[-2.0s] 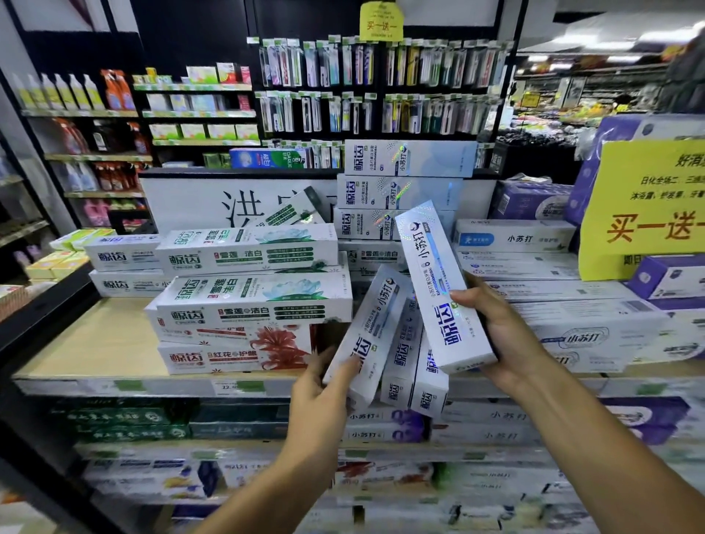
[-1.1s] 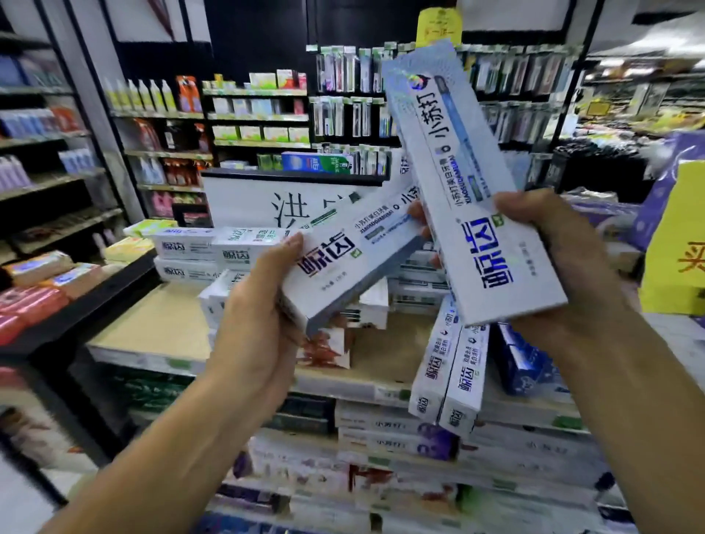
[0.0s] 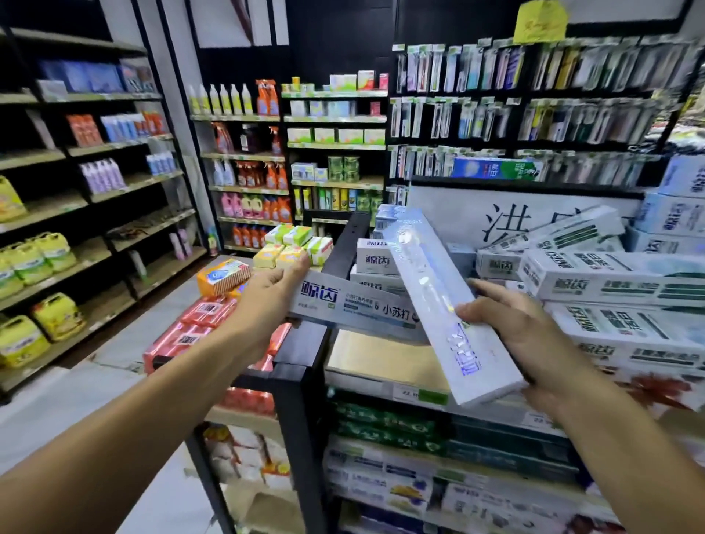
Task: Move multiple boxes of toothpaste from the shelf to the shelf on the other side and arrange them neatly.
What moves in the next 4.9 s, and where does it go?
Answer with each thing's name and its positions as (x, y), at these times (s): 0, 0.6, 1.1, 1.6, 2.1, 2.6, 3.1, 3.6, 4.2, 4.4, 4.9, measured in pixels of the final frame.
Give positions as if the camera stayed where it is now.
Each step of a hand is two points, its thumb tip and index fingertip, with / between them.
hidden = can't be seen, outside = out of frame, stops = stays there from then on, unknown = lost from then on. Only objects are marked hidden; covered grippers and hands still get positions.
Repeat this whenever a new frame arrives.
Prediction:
light blue baking soda toothpaste box: (449, 308) (444, 281) (430, 298) (406, 330) (392, 315) (398, 309) (399, 235) (409, 253) (408, 275) (406, 279) (405, 272)
light blue baking soda toothpaste box: (363, 308) (395, 299) (390, 303) (401, 293) (395, 302) stops
left hand: (311, 250)/(319, 285) (371, 288)/(363, 279) (369, 298)/(372, 277) (330, 279)/(357, 274) (359, 309)/(359, 290) (358, 294)/(363, 278) (390, 290)/(397, 258) (368, 268)/(379, 236) (369, 285)/(379, 255) (358, 302)/(378, 259) (381, 276)/(380, 253)
right hand: (453, 311)/(442, 287) (443, 281)/(437, 256) (427, 298)/(415, 278) (414, 333)/(413, 314) (422, 308)/(400, 303) (417, 304)/(403, 286) (394, 268)/(402, 247) (428, 254)/(487, 209) (444, 282)/(444, 255) (424, 303)/(424, 250) (432, 294)/(425, 239)

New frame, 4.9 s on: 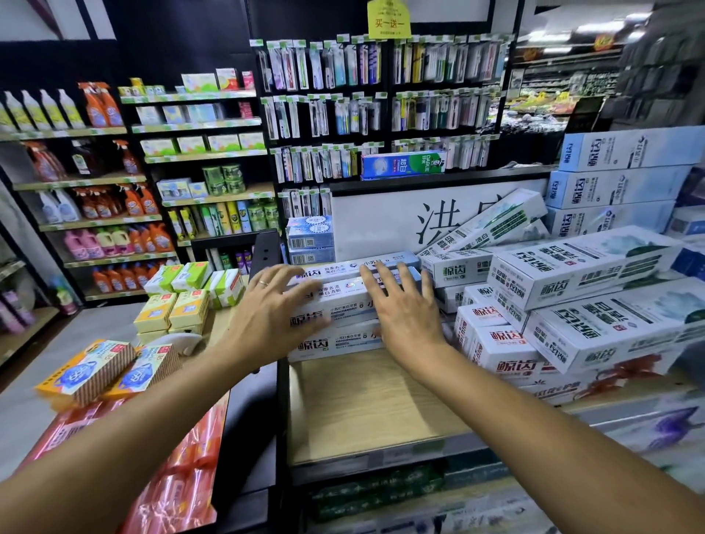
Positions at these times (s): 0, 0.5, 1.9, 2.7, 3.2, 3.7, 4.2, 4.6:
left hand: (329, 316)/(318, 286) (354, 263)/(344, 267) (353, 267)/(351, 260) (658, 347)/(679, 348) (689, 342)/(674, 332) outside outside outside
right hand: (388, 318)/(367, 258) (380, 331)/(349, 278) (381, 331)/(361, 279) outside outside outside outside outside

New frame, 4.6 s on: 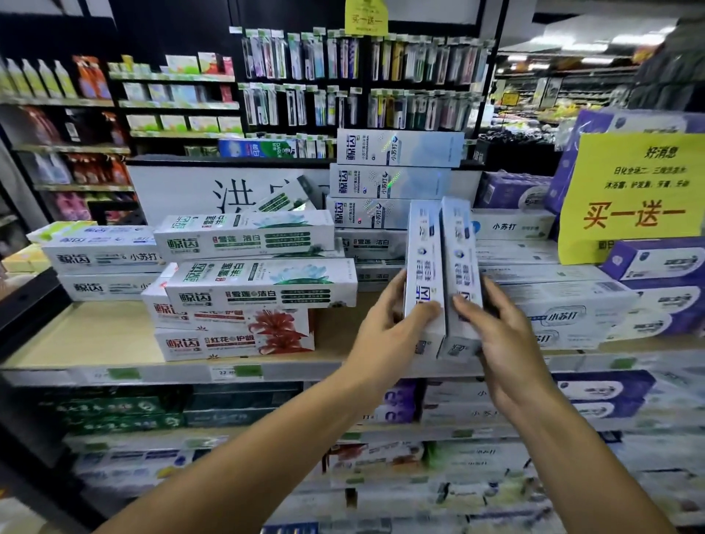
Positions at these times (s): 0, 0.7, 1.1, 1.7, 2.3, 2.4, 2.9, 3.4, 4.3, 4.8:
light blue baking soda toothpaste box: (425, 275) (65, 158) outside outside outside outside outside outside outside outside
light blue baking soda toothpaste box: (462, 275) (186, 203) outside (20, 287) (49, 281) (39, 282) (83, 308) (92, 311) (79, 276) (88, 286)
left hand: (433, 303)/(422, 264) (23, 218)/(109, 196) outside outside outside outside outside outside outside outside
right hand: (452, 295)/(462, 268) (192, 242)/(205, 210) outside outside/(15, 300) (0, 305)/(40, 267) outside/(28, 255) (25, 333)/(85, 275) (109, 311)/(60, 275) (44, 280)/(94, 250) (66, 284)/(79, 279)

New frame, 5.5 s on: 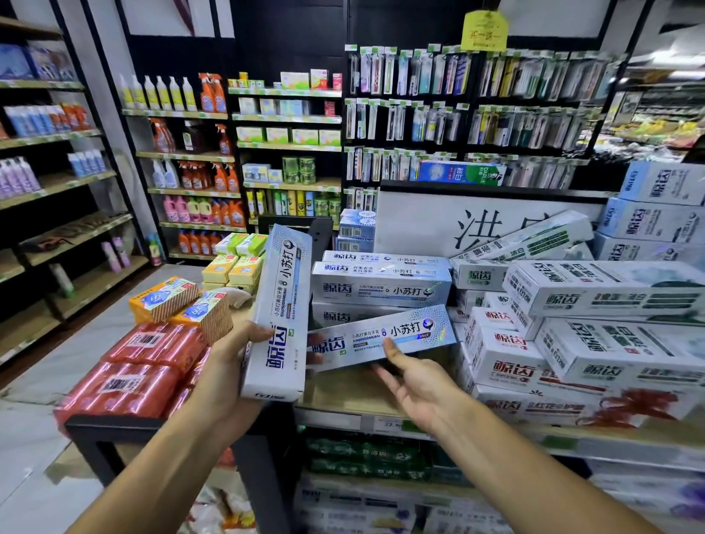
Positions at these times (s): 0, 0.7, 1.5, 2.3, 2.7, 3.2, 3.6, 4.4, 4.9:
light blue baking soda toothpaste box: (279, 313) (272, 315) (274, 312) (347, 303) (344, 266) (340, 284) (366, 293) (396, 296) (432, 295)
light blue baking soda toothpaste box: (380, 338) (383, 329) (376, 342) (368, 380) (368, 379) (377, 331) (375, 333) (385, 336) hidden
left hand: (273, 338)/(303, 317) (263, 328)/(300, 310) (266, 331)/(302, 317) (326, 299)/(341, 294) (322, 270)/(337, 278) (324, 284)/(334, 279) (347, 291)/(351, 270) (380, 319)/(382, 287) (433, 316)/(416, 284)
right hand: (381, 341)/(379, 341) (381, 342)/(387, 337) (386, 359)/(387, 343) (382, 391)/(375, 349) (381, 393)/(372, 349) (382, 337)/(371, 314) (390, 336)/(390, 317) (390, 349)/(392, 332) (420, 350)/(419, 333)

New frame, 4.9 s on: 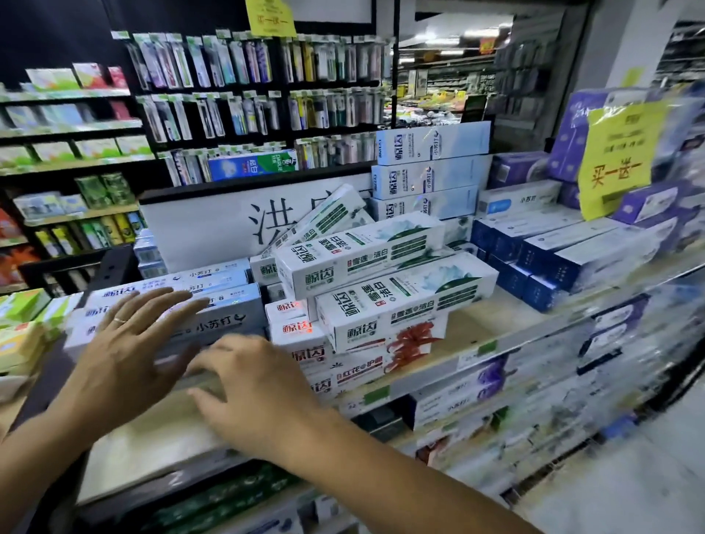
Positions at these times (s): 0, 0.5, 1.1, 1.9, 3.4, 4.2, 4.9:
white and green lotus toothpaste box: (408, 299) (408, 299) (389, 301) (401, 296) (456, 285) (476, 290) (444, 293)
left hand: (207, 333)/(195, 302) (348, 267)/(336, 253) (368, 291)/(350, 278) (382, 315)/(347, 275) (408, 272)/(383, 242) (510, 334)/(519, 282) (455, 320)/(460, 278)
right hand: (190, 380)/(191, 359) (478, 331)/(465, 325) (472, 294)/(461, 248) (502, 261)/(475, 258) (557, 286)/(523, 273) (528, 271)/(533, 245) (497, 283)/(480, 246)

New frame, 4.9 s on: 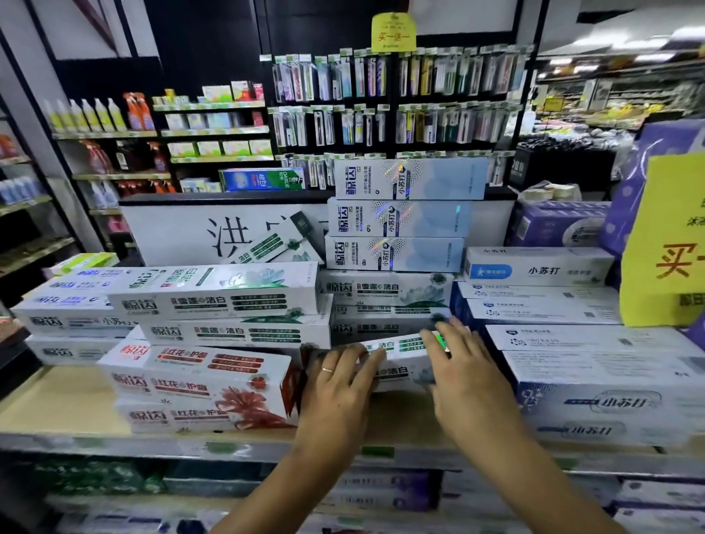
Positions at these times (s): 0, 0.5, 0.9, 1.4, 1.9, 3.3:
white and green lotus toothpaste box: (386, 361) (377, 370) (372, 393) (374, 374) (379, 357) (376, 337)
white and green lotus toothpaste box: (215, 291) (215, 291) (234, 286) (270, 258) (291, 258) (301, 243)
left hand: (361, 400)/(376, 351) (329, 331)/(331, 297) (247, 302)/(261, 244) (264, 293)/(263, 219) (279, 313)/(262, 235) (295, 297)/(276, 213)
right hand: (433, 373)/(421, 319) (436, 361)/(403, 319) (427, 388)/(403, 345) (404, 381)/(384, 333) (413, 352)/(382, 315) (397, 344)/(382, 316)

